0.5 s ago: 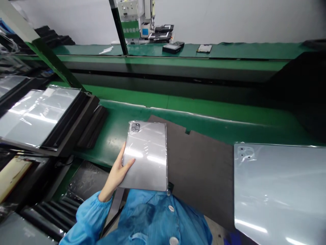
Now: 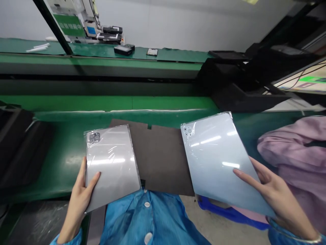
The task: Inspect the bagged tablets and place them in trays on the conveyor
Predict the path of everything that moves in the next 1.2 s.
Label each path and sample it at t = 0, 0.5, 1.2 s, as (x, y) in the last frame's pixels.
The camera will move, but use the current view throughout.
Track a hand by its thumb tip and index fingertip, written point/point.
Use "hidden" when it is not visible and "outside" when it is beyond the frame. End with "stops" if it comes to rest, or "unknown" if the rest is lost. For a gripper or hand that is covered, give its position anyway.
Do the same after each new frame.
bagged silver-gray tablet: (111, 165) (109, 160) (115, 153)
bagged light blue tablet: (222, 163) (198, 165) (172, 165)
left hand: (98, 169)/(84, 157) (93, 159)/(87, 147) (91, 150)/(89, 139)
right hand: (232, 167)/(233, 155) (214, 173)/(213, 161) (193, 173)/(201, 160)

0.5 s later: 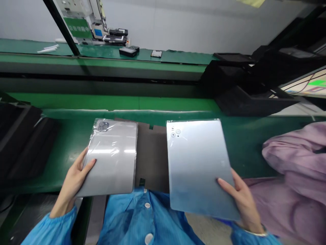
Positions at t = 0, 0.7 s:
bagged silver-gray tablet: (111, 157) (117, 151)
bagged light blue tablet: (200, 167) (173, 166)
left hand: (96, 155)/(91, 144) (95, 147)/(94, 136)
right hand: (216, 176)/(215, 164) (194, 175)/(203, 162)

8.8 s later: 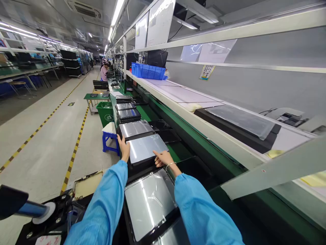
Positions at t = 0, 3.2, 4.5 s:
dark foam tray: (140, 140) (146, 138) (146, 138)
bagged silver-gray tablet: (135, 128) (143, 124) (143, 124)

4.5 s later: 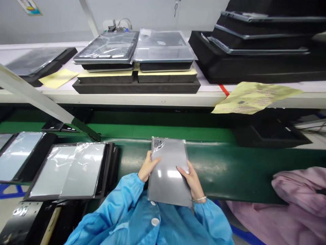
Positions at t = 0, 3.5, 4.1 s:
bagged dark gray tablet: (170, 171) (111, 173) (100, 173)
left hand: (161, 158)/(157, 154) (108, 216)/(99, 187) (106, 221)/(117, 195)

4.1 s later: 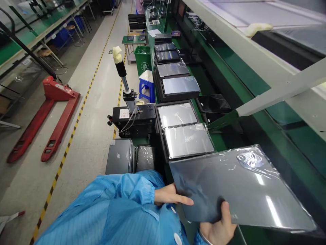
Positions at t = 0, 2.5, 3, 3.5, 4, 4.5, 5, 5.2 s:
bagged dark gray tablet: (239, 189) (196, 77) stops
dark foam tray: hidden hidden (255, 132) (298, 209) outside outside stops
bagged dark blue triple-camera tablet: hidden hidden (229, 112) (248, 160) (232, 211) (224, 212) stops
bagged pale blue triple-camera tablet: hidden hidden (242, 134) (263, 201) outside outside outside outside
right hand: (224, 198)/(237, 197) outside/(218, 244) outside (256, 226)/(248, 221) outside outside outside outside

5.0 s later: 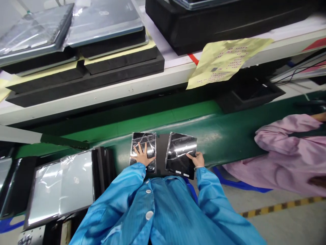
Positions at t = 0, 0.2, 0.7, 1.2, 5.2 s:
bagged dark blue triple-camera tablet: (144, 151) (144, 151) (142, 151) (127, 152) (180, 170)
bagged pale blue triple-camera tablet: (181, 155) (184, 155) (177, 153) (178, 156) (153, 165)
left hand: (155, 156)/(147, 143) (157, 159)/(146, 144) (152, 160)/(146, 142) (121, 152)/(115, 142) (130, 181)/(125, 201)
right hand: (192, 148)/(193, 151) (189, 151)/(196, 148) (162, 156)/(163, 148) (185, 160)/(189, 158) (188, 191)/(191, 173)

